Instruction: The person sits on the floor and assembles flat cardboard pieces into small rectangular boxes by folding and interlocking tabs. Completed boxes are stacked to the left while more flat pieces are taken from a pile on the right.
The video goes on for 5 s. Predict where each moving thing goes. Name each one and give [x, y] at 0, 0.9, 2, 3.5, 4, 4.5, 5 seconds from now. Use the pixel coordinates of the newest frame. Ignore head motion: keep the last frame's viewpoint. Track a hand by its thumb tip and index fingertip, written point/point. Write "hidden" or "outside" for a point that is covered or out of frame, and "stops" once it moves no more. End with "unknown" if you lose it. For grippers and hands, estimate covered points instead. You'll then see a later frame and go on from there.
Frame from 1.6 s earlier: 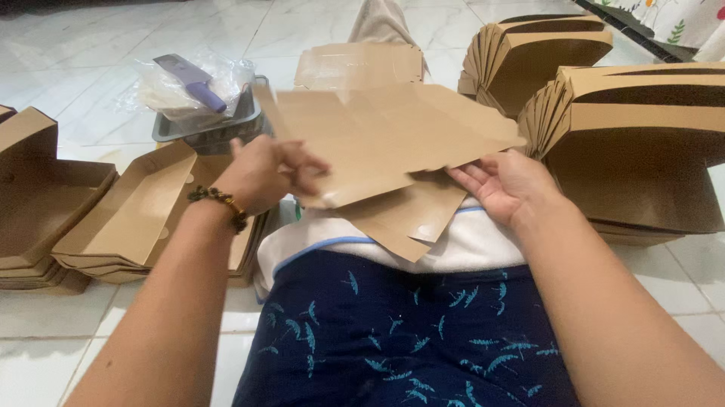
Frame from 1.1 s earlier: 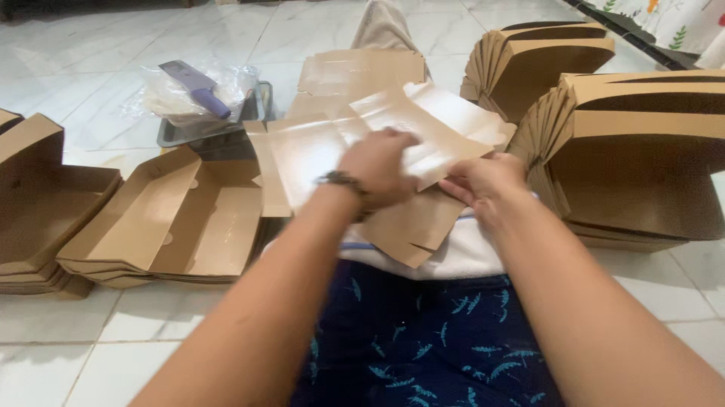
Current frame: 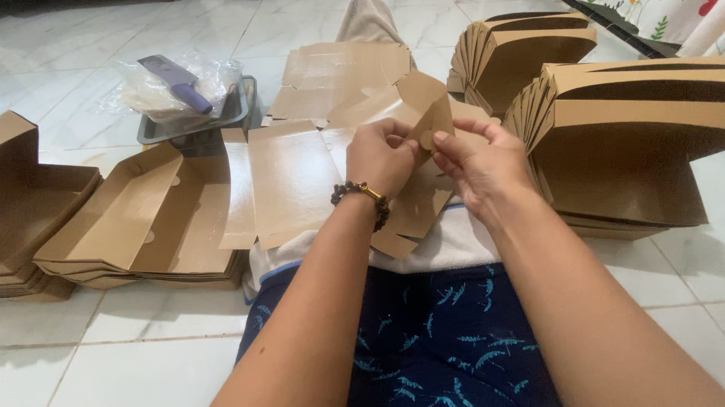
brown cardboard foldable box: [362, 153] [366, 140] [356, 140] [353, 104] [355, 112] [337, 132] [339, 151]
left hand: [413, 144]/[410, 136] [409, 142]/[405, 128] [406, 122]/[399, 120] [375, 124]/[363, 130] [367, 114]/[375, 117] [394, 153]/[393, 162] [373, 173]/[371, 161]
right hand: [441, 137]/[452, 123] [429, 126]/[449, 113] [423, 99]/[417, 100] [393, 124]/[399, 124] [426, 113]/[396, 135] [406, 129]/[392, 152] [377, 153]/[374, 171]

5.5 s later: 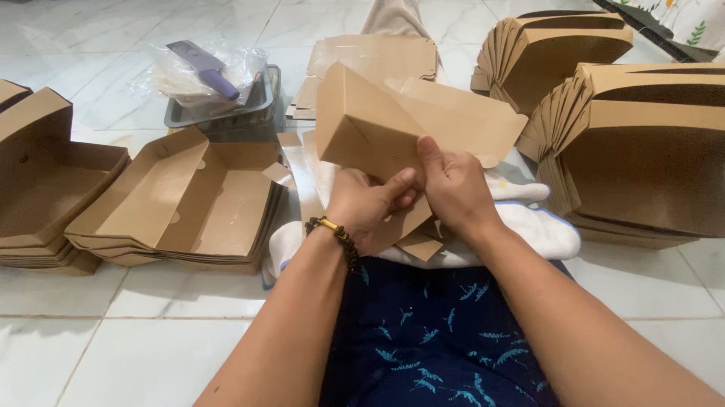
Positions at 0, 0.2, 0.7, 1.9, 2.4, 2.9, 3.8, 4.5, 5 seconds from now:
brown cardboard foldable box: [362, 141] [372, 132] [414, 102] [370, 63] [350, 69] [334, 45] [388, 85] [385, 88] [381, 104]
left hand: [412, 171]/[411, 170] [423, 162]/[414, 150] [346, 131]/[355, 139] [476, 106]/[423, 110] [421, 87]/[409, 76] [378, 75]/[375, 61] [418, 122]/[409, 117] [401, 103]/[400, 113] [411, 126]/[412, 137]
right hand: [422, 140]/[417, 188] [431, 136]/[421, 177] [568, 133]/[489, 144] [486, 108]/[438, 104] [427, 143]/[441, 102] [423, 128]/[417, 116] [431, 128]/[447, 129] [438, 125]/[463, 113] [465, 113]/[434, 147]

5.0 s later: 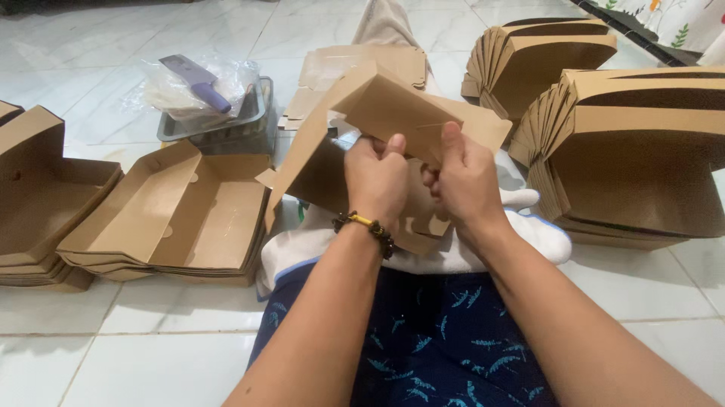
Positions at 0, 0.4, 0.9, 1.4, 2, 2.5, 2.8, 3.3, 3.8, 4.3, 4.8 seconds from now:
brown cardboard foldable box: [368, 113] [356, 76] [437, 119] [436, 119] [387, 110] [400, 99] [398, 92] [406, 95] [388, 101] [374, 96] [364, 97]
left hand: [399, 134]/[400, 145] [410, 93]/[393, 77] [413, 195]/[417, 194] [413, 168]/[410, 163] [425, 136]/[417, 140] [439, 137]/[429, 131] [425, 126]/[417, 123] [414, 131]/[417, 107] [425, 140]/[424, 114] [412, 132]/[410, 116] [412, 121]/[405, 117]
right hand: [451, 121]/[422, 154] [433, 126]/[411, 169] [452, 157]/[437, 154] [470, 152]/[451, 163] [451, 139]/[457, 128] [450, 134]/[471, 115] [450, 131]/[450, 129] [451, 120]/[429, 104] [437, 119]/[420, 97] [431, 124]/[420, 137] [428, 123]/[418, 133]

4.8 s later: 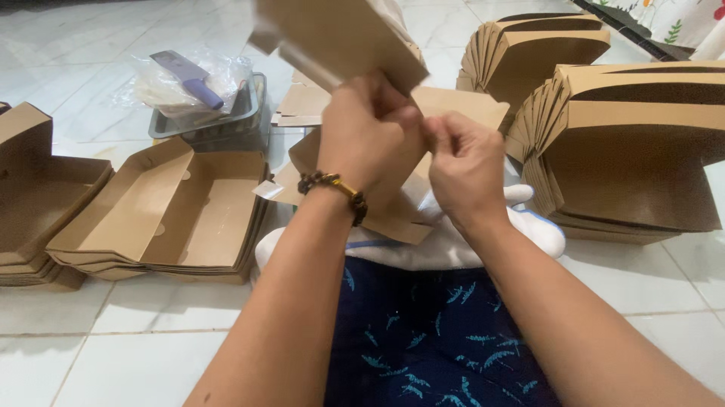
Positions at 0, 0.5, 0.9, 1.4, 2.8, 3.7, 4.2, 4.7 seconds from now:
brown cardboard foldable box: [362, 90] [389, 124] [390, 110] [386, 123] [327, 87] [348, 90] stops
left hand: [411, 115]/[404, 111] [417, 194]/[429, 189] [384, 146]/[384, 151] [421, 188]/[431, 165] [394, 91]/[381, 93] [403, 102]/[396, 103] [411, 104]/[404, 108] [402, 109]/[402, 108]
right hand: [427, 117]/[417, 127] [471, 108]/[417, 120] [448, 125]/[441, 121] [450, 157]/[444, 147] [417, 110]/[419, 97] [421, 98]/[424, 102] [426, 95]/[431, 99] [421, 111]/[423, 104]

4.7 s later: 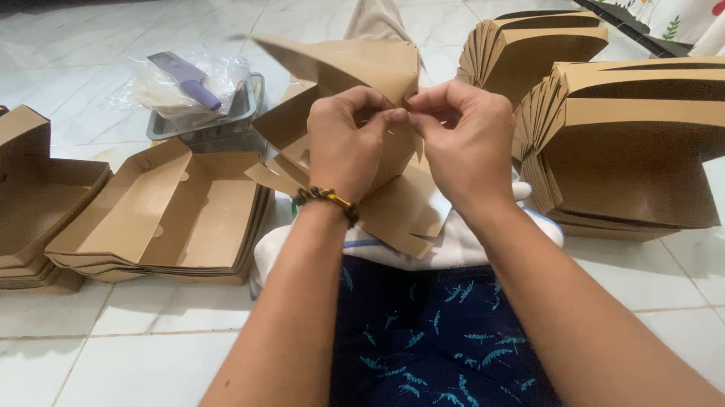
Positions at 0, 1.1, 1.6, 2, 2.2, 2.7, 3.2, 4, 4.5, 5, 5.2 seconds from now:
brown cardboard foldable box: [340, 96] [360, 95] [362, 99] [367, 90] [374, 89] [395, 95] [379, 123] [423, 83] [392, 62] [371, 60] [367, 64]
left hand: [394, 110]/[393, 109] [394, 106]/[394, 103] [400, 86]/[396, 96] [449, 106]/[444, 116] [450, 99]/[446, 113] [420, 139]/[398, 142] [353, 182]/[348, 186] [427, 112]/[425, 106] [415, 144]/[409, 142] stops
right hand: [412, 111]/[415, 105] [413, 120]/[397, 108] [393, 136]/[395, 106] [413, 146]/[417, 157] [405, 173]/[402, 169] [459, 129]/[417, 140] [448, 162]/[430, 151] [462, 125]/[456, 125] [425, 140]/[420, 144] [423, 140]/[425, 145] [424, 144]/[425, 142]

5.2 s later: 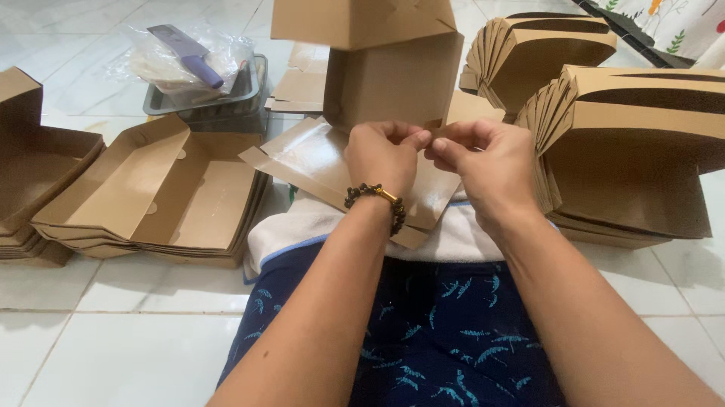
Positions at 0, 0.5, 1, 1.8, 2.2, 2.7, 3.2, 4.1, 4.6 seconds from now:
brown cardboard foldable box: [385, 54] [356, 78] [358, 73] [315, 177] [298, 180] [292, 198] [407, 181] [399, 206] [398, 214]
left hand: [424, 137]/[417, 139] [437, 137]/[434, 123] [427, 134]/[427, 128] [405, 142]/[403, 133] [338, 117]/[313, 108] [290, 137]/[293, 141] [337, 144]/[345, 104] [292, 78]/[334, 105] [298, 92]/[328, 89]
right hand: [437, 140]/[438, 138] [440, 142]/[441, 140] [432, 142]/[439, 131] [421, 115]/[417, 128] [401, 113]/[378, 121] [421, 141]/[411, 136] [474, 110]/[466, 117] [491, 81]/[464, 110] [490, 90]/[449, 108]

